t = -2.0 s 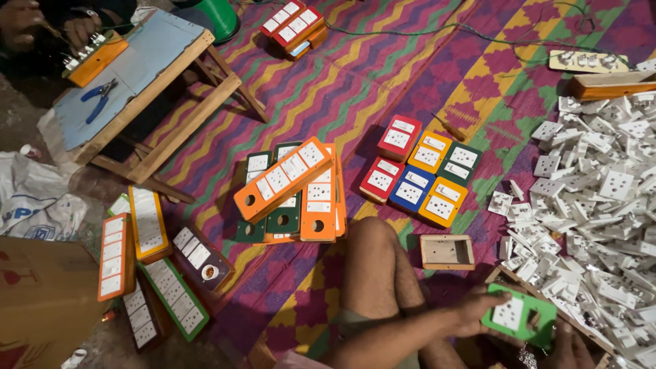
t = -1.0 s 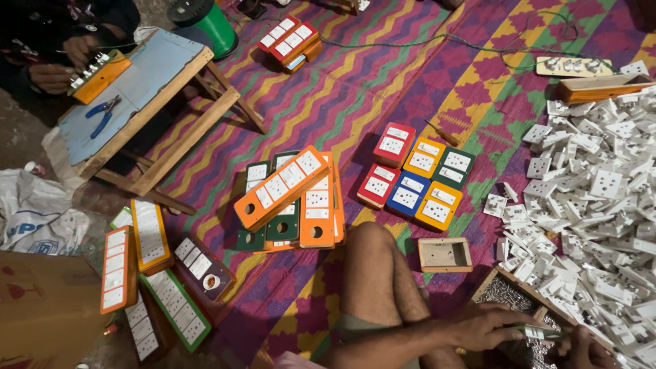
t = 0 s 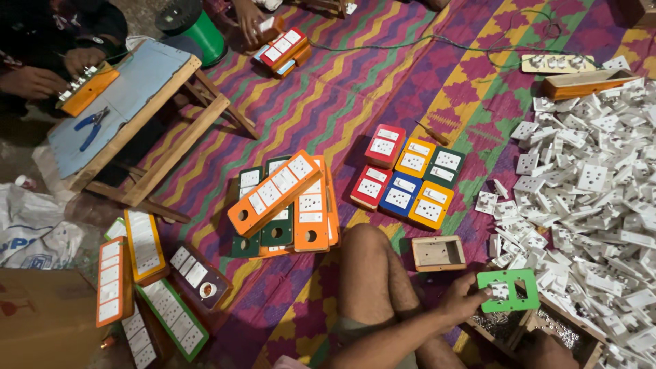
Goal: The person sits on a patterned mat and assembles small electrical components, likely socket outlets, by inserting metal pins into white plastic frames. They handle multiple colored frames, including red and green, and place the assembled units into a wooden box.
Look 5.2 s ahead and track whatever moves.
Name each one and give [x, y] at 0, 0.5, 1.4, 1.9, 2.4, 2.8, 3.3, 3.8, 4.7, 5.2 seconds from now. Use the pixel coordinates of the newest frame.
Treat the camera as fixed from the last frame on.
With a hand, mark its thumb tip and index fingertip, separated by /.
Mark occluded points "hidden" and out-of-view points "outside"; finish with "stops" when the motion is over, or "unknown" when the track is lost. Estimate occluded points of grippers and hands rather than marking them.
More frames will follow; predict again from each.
green faceplate with white socket: [508, 290] [507, 290] [517, 279] [522, 286] [519, 290] [516, 293] [514, 288] stops
left hand: [492, 290]/[494, 282] [490, 288]/[493, 278] [498, 283]/[500, 274] [506, 289]/[507, 283] [502, 293]/[504, 283] [497, 296]/[499, 286] [496, 293]/[499, 286] stops
right hand: [517, 340]/[527, 327] [519, 344]/[530, 338] [532, 317]/[530, 315] [522, 309]/[515, 308] [517, 309]/[512, 311] [517, 309]/[517, 309] [516, 308]/[517, 307] [513, 307]/[514, 305] stops

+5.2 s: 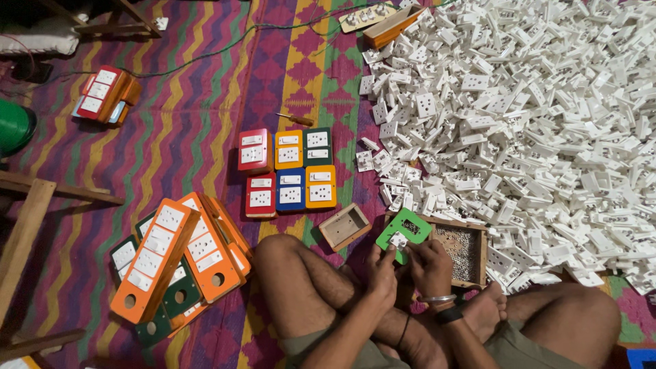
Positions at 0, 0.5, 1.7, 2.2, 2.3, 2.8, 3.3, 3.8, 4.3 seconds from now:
right hand: [407, 249]/[410, 243] [405, 250]/[414, 242] [415, 252]/[417, 248] [416, 252]/[418, 248] [415, 252]/[418, 249] [414, 253]/[419, 252] [416, 254]/[418, 250] [415, 254]/[418, 249] [424, 251]/[421, 250]

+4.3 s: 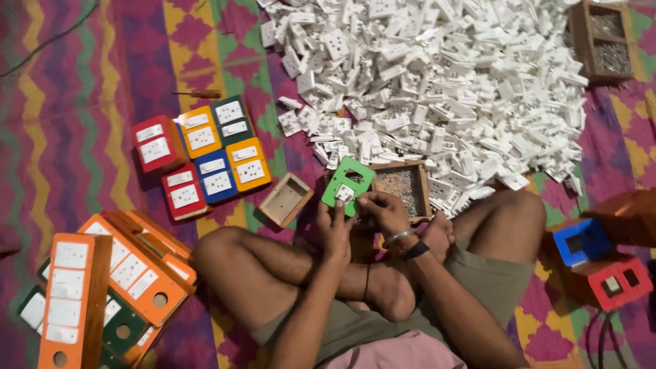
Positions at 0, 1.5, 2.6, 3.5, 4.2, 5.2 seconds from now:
right hand: [364, 200]/[361, 200] [351, 213]/[353, 207] [351, 213]/[352, 205] [351, 212]/[355, 207] [343, 223]/[348, 193] [357, 206]/[361, 198]

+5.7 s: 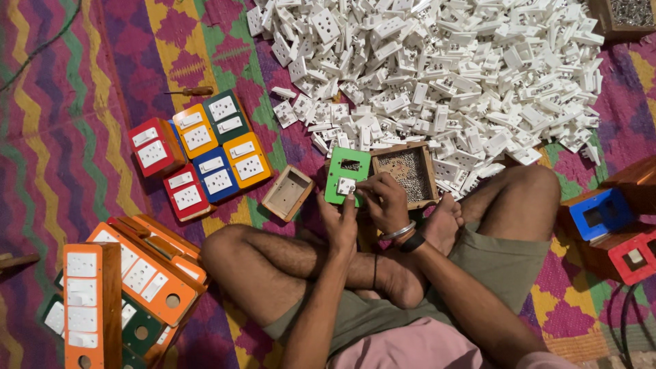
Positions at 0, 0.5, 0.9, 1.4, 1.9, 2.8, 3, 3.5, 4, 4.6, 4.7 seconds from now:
green faceplate with white socket: [347, 176] [347, 177] [347, 177] [335, 176] [340, 177] [351, 178] [352, 178] [354, 177] [381, 174] stops
left hand: [351, 196]/[335, 185] [350, 197]/[333, 187] [351, 197]/[334, 187] [341, 194]/[326, 182] [343, 194]/[329, 185] [352, 199]/[337, 186] [352, 199]/[337, 185] [355, 198]/[341, 185] [379, 194]/[365, 178] stops
right hand: [359, 192]/[359, 185] [359, 193]/[361, 186] [359, 193]/[360, 184] [352, 212]/[349, 190] [355, 207]/[351, 185] [363, 195]/[364, 190] [364, 196]/[365, 190] [363, 198]/[370, 186] [390, 195]/[389, 187] stops

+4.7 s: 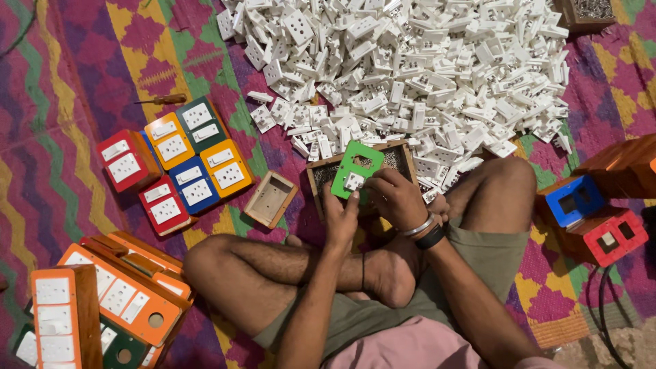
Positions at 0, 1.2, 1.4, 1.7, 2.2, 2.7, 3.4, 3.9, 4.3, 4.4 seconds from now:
green faceplate with white socket: [358, 172] [361, 174] [352, 176] [336, 176] [336, 176] [337, 175] [340, 176] stops
left hand: [356, 193]/[342, 178] [360, 195]/[349, 181] [353, 193]/[340, 182] [339, 190]/[327, 182] [339, 192]/[326, 182] [339, 193]/[326, 181] [341, 193]/[327, 181] stops
right hand: [368, 192]/[369, 184] [374, 189]/[376, 183] [383, 184]/[382, 179] [386, 183]/[384, 171] [379, 190]/[370, 171] [380, 197]/[373, 184] [378, 190]/[376, 188] [364, 183]/[362, 182] [356, 187]/[354, 187] [357, 187]/[355, 187]

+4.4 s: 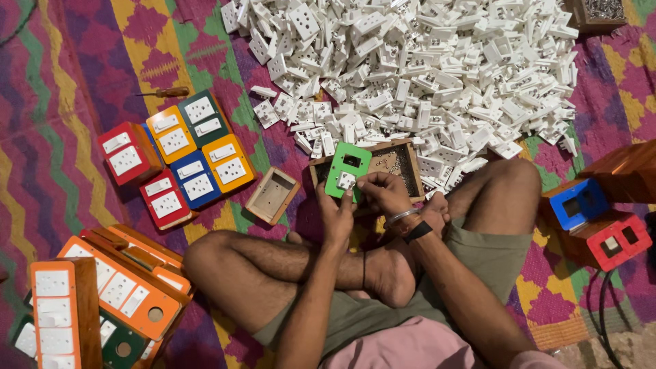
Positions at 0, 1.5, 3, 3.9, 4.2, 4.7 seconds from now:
green faceplate with white socket: [347, 172] [343, 170] [329, 171] [347, 169] [350, 171] [329, 168]
left hand: [349, 192]/[334, 180] [345, 192]/[330, 179] [336, 186]/[327, 179] [347, 191]/[329, 177] [349, 193]/[332, 178] [336, 186]/[326, 179]
right hand: [362, 184]/[360, 184] [358, 187]/[356, 180] [348, 205]/[346, 185] [362, 181]/[366, 183] [362, 179]/[366, 188] [353, 207]/[343, 184]

